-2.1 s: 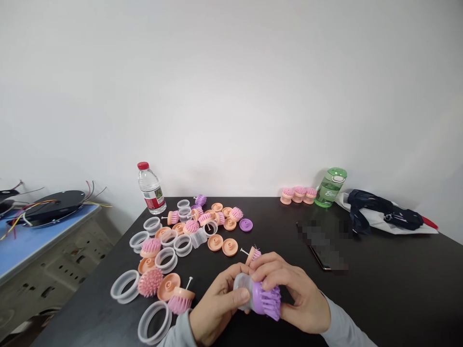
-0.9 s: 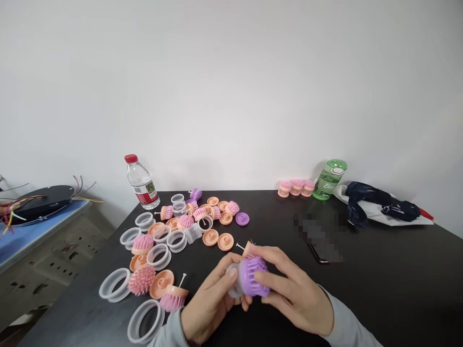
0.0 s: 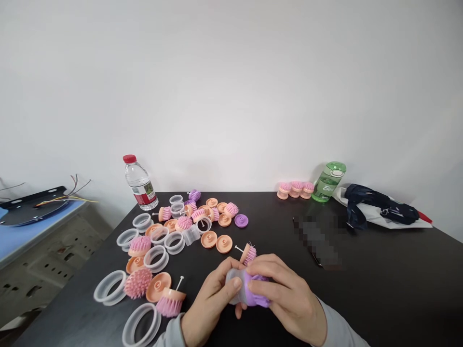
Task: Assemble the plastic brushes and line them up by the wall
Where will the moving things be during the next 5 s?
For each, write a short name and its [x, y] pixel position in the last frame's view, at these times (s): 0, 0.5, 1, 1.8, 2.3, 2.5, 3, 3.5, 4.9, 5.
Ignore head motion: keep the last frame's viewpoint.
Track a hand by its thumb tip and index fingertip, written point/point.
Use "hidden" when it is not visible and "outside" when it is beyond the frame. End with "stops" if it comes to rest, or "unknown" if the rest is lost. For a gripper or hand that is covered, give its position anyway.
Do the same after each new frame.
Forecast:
purple brush head: [256, 289] [255, 277] [254, 276] [243, 269] [250, 277] [231, 261] [215, 250] [212, 264] [222, 279] [222, 279]
clear plastic brush body: [236, 286] [235, 277] [236, 281] [226, 272] [238, 282] [218, 269] [227, 261] [230, 264] [238, 281] [238, 282]
purple round cap: [241, 220] [241, 220] [241, 220] [241, 220] [241, 220] [241, 220] [240, 221] [249, 246] [252, 285] [252, 291]
left hand: [242, 278]/[248, 274] [250, 294]/[242, 266] [250, 297]/[240, 276] [229, 280]/[239, 261] [230, 285]/[248, 267] [227, 271]/[229, 251] [227, 264]/[213, 241] [231, 275]/[215, 243] [243, 310]/[232, 270] [241, 307]/[233, 271]
right hand: [266, 289]/[247, 294] [255, 318]/[251, 252] [251, 288]/[251, 251] [244, 292]/[245, 254] [241, 290]/[247, 276] [255, 260]/[254, 251] [238, 222]/[241, 216] [253, 256]/[248, 235] [251, 305]/[242, 265] [253, 298]/[242, 273]

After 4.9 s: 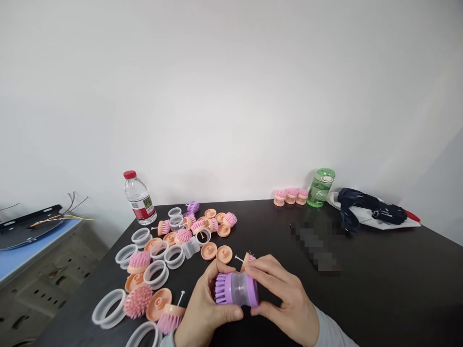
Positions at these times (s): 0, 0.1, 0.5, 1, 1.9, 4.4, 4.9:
purple brush head: [224, 288] [224, 288] [225, 287] [227, 289] [226, 293] [262, 223] [269, 196]
clear plastic brush body: [239, 289] [239, 290] [240, 288] [243, 286] [237, 301] [261, 233] [268, 201]
purple round cap: [252, 290] [253, 296] [252, 291] [253, 284] [250, 307] [260, 239] [268, 205]
left hand: [246, 318]/[233, 279] [244, 315]/[234, 280] [248, 312]/[235, 275] [250, 308]/[238, 276] [236, 287]/[242, 295] unknown
right hand: [253, 312]/[243, 272] [254, 305]/[243, 280] [251, 320]/[246, 270] [250, 309]/[243, 266] [254, 315]/[239, 323] [263, 237]/[260, 218] [267, 198]/[270, 193]

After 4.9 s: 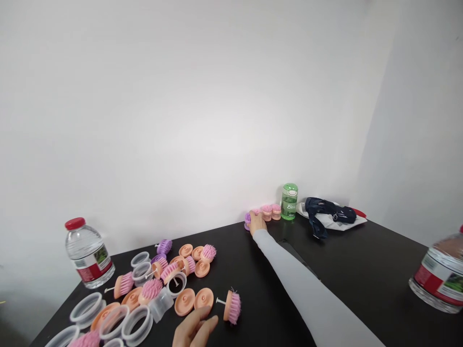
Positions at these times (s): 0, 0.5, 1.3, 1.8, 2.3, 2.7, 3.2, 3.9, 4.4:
pink brush head: [232, 307] [232, 307] [244, 316] [246, 312] [243, 317] [253, 293] [248, 320] [241, 331] [246, 335]
clear plastic brush body: outside outside outside outside outside [225, 328] [226, 331] [221, 339] [228, 343]
right hand: [246, 221]/[248, 216] [227, 240]/[228, 230] [246, 323]/[233, 296] [248, 325]/[234, 293] [246, 334]/[234, 301] [253, 303]/[248, 273] [260, 343]/[241, 302] [251, 345]/[245, 340] [252, 337]/[242, 301]

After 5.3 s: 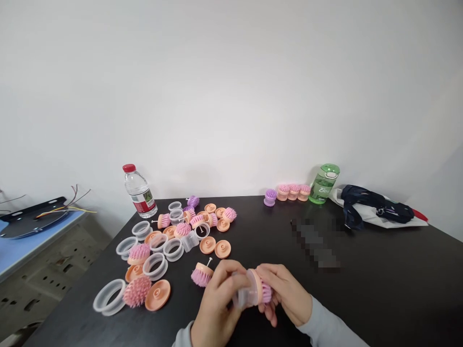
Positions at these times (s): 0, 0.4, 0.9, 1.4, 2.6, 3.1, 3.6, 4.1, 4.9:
pink brush head: [262, 288] [254, 278] [261, 288] [206, 271] [222, 284] [221, 283] [225, 299] [224, 283] [226, 281]
clear plastic brush body: [247, 290] [238, 280] [244, 290] [197, 251] [236, 278] [235, 279] [238, 293] [236, 279] [240, 277]
peach round cap: [223, 249] [223, 249] [223, 249] [223, 249] [249, 274] [247, 279] [250, 291] [248, 277] [248, 276]
left hand: [252, 298]/[255, 291] [252, 296]/[242, 273] [254, 303]/[255, 283] [201, 254]/[202, 244] [245, 288]/[242, 266] [247, 292]/[237, 272] [241, 287]/[243, 283] [250, 293]/[241, 269] [246, 290]/[237, 265]
right hand: [253, 265]/[254, 292] [259, 277]/[248, 260] [253, 269]/[253, 280] [235, 267]/[231, 244] [246, 290]/[243, 261] [245, 298]/[239, 271] [250, 311]/[240, 281] [255, 306]/[243, 254] [247, 296]/[244, 253]

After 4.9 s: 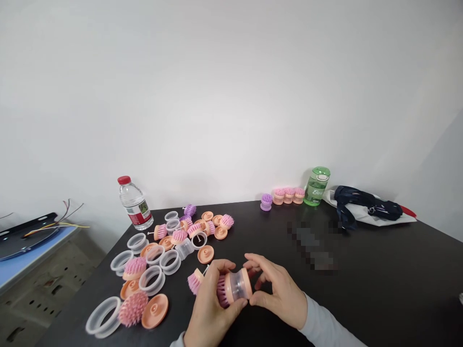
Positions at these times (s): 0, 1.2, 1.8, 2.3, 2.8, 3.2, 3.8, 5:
pink brush head: [224, 290] [253, 225] [256, 197] stops
pink brush head: [195, 281] [195, 281] [195, 281] [195, 281] [197, 285] [198, 287] [214, 301] [228, 284]
clear plastic brush body: [238, 285] [253, 232] [256, 203] stops
peach round cap: [247, 283] [253, 237] [255, 206] stops
clear plastic brush body: [199, 240] [199, 240] [199, 240] [196, 242] [218, 235] [237, 257] [239, 254] [239, 254]
clear plastic brush body: [184, 249] [184, 249] [184, 249] [184, 249] [184, 249] [184, 249] [187, 261] [247, 283]
right hand: [246, 304]/[242, 260] [251, 232]/[253, 224] [257, 201]/[261, 196] [205, 247]/[201, 231] [222, 244]/[217, 230] [234, 266]/[229, 244] [190, 275]/[180, 261] [250, 298]/[242, 274]

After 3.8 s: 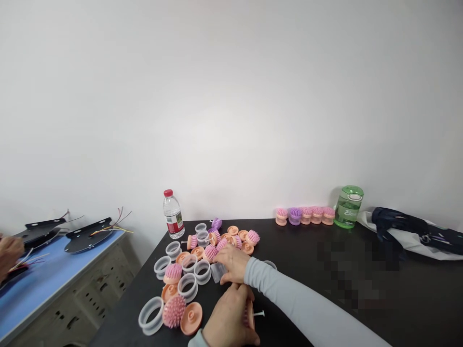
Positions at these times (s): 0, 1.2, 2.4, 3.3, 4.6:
pink brush head: [248, 314] [264, 295] [268, 301] [269, 300] [275, 320]
clear plastic brush body: [218, 271] [281, 299] [287, 314] [288, 308] [293, 318]
left hand: outside/[253, 306] [284, 318]/[268, 284] [281, 323]/[274, 298] [287, 331]/[274, 291] outside/[284, 311]
right hand: [221, 286]/[212, 269] [286, 316]/[277, 289] [286, 329]/[278, 301] [300, 309]/[277, 288] [285, 289]/[285, 313]

